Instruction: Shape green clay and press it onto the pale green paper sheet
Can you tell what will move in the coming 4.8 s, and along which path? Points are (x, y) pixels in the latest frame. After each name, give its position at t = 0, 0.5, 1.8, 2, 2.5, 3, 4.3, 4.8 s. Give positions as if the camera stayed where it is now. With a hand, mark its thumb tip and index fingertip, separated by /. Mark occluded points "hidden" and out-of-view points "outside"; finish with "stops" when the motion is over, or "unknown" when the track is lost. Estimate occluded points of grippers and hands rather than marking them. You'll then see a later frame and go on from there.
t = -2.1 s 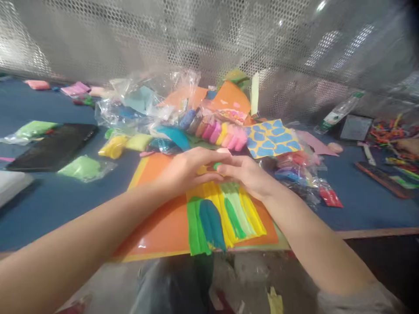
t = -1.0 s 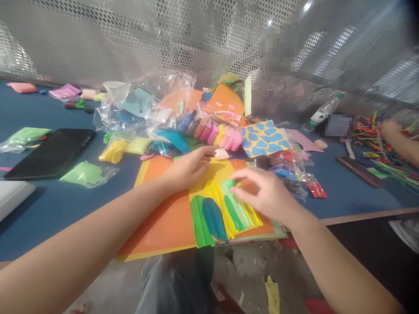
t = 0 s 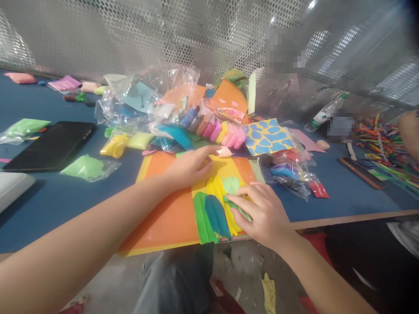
small green clay piece: (227, 199) (227, 198) (230, 202) (230, 202) (233, 207) (234, 209) (236, 213) (236, 213)
larger green clay lump: (179, 155) (180, 154) (181, 155) (181, 154) (181, 155) (181, 154) (180, 154) (192, 158)
left hand: (210, 165)/(221, 150) (213, 166)/(221, 154) (217, 167)/(221, 166) (216, 167)/(221, 168) (216, 167)/(219, 168) (216, 167)/(220, 168) (215, 167)/(218, 168) (191, 163)/(190, 161)
right hand: (235, 205)/(228, 199) (233, 214)/(225, 200) (234, 222)/(229, 212) (235, 225)/(231, 215) (237, 237)/(234, 226) (238, 244)/(237, 235) (272, 292)/(263, 306) (294, 243)/(290, 248)

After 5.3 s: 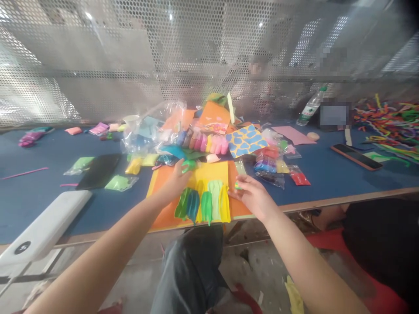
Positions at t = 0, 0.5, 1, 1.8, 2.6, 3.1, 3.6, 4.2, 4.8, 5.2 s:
yellow paper sheet with clay streaks: (206, 190) (212, 189) (212, 197) (214, 163) (189, 147) (193, 168) (197, 167) (198, 179) (197, 197) (200, 200)
small green clay piece: (207, 206) (218, 206) (211, 219) (225, 189) (201, 157) (192, 184) (195, 186) (196, 195) (188, 210) (191, 211)
left hand: (189, 171)/(185, 159) (185, 167)/(188, 164) (186, 169)/(188, 167) (204, 166)/(209, 166) (175, 145)/(183, 144) (180, 152)/(187, 154) (184, 155)/(189, 157) (189, 163)/(191, 164) (194, 172)/(188, 178) (194, 174)/(194, 177)
right hand: (238, 183)/(237, 180) (228, 169)/(226, 166) (232, 173)/(229, 169) (235, 148)/(233, 149) (217, 154)/(221, 157) (220, 149)/(220, 146) (211, 168)/(202, 168) (214, 161)/(207, 160) (219, 182)/(205, 194) (218, 184)/(206, 199)

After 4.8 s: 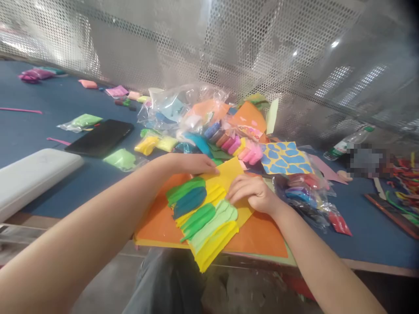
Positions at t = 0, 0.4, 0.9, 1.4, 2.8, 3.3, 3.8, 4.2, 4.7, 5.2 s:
yellow paper sheet with clay streaks: (213, 206) (213, 209) (212, 212) (213, 212) (231, 163) (226, 156) (231, 164) (231, 167) (235, 178) (231, 173)
small green clay piece: (199, 221) (200, 221) (198, 223) (200, 224) (220, 189) (224, 179) (226, 190) (229, 194) (242, 202) (236, 197)
left hand: (222, 175)/(209, 178) (219, 176)/(215, 179) (220, 178)/(213, 181) (220, 177)/(214, 181) (217, 143)/(209, 150) (213, 135)/(212, 140) (221, 146)/(224, 155) (221, 146)/(225, 153) (226, 158)/(233, 164) (222, 153)/(226, 155)
right hand: (250, 197)/(231, 208) (248, 199)/(232, 215) (242, 200)/(233, 214) (241, 199)/(236, 215) (282, 161)/(284, 155) (253, 153)/(252, 162) (253, 155)/(244, 155) (250, 156)/(243, 155) (249, 160)/(247, 156) (271, 149)/(264, 149)

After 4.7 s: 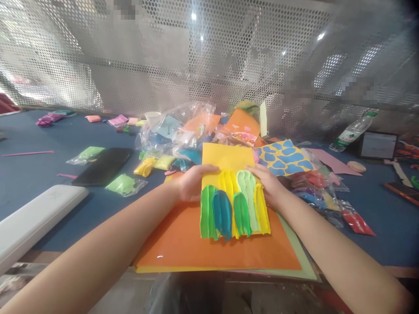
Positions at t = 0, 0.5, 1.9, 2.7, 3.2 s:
yellow paper sheet with clay streaks: (232, 188) (227, 183) (226, 188) (226, 193) (220, 210)
small green clay piece: (242, 213) (235, 209) (233, 210) (233, 218) (218, 239)
left hand: (219, 170)/(229, 174) (215, 166)/(221, 166) (213, 167)/(217, 167) (214, 170)/(219, 171) (220, 181)/(220, 176)
right hand: (243, 168)/(241, 164) (265, 153)/(259, 154) (238, 190)/(227, 189) (236, 191)/(226, 192) (235, 205)/(229, 211)

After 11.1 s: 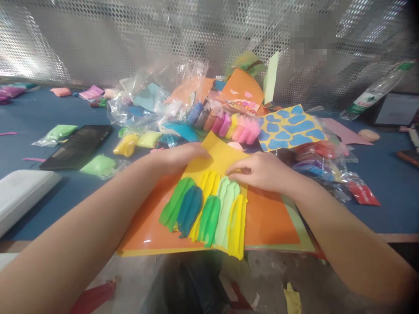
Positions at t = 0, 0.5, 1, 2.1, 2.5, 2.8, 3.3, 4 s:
yellow paper sheet with clay streaks: hidden hidden (212, 192) (212, 190) (213, 175) (213, 175) (210, 172) (207, 176)
small green clay piece: hidden hidden (210, 220) (210, 219) (213, 202) stops
right hand: (231, 175)/(227, 175) (227, 174)/(227, 174) (232, 182)/(225, 184) (235, 168)/(230, 164) (250, 160)/(244, 154) (250, 161)/(240, 156) (243, 152)/(235, 156) (239, 157)/(230, 161)

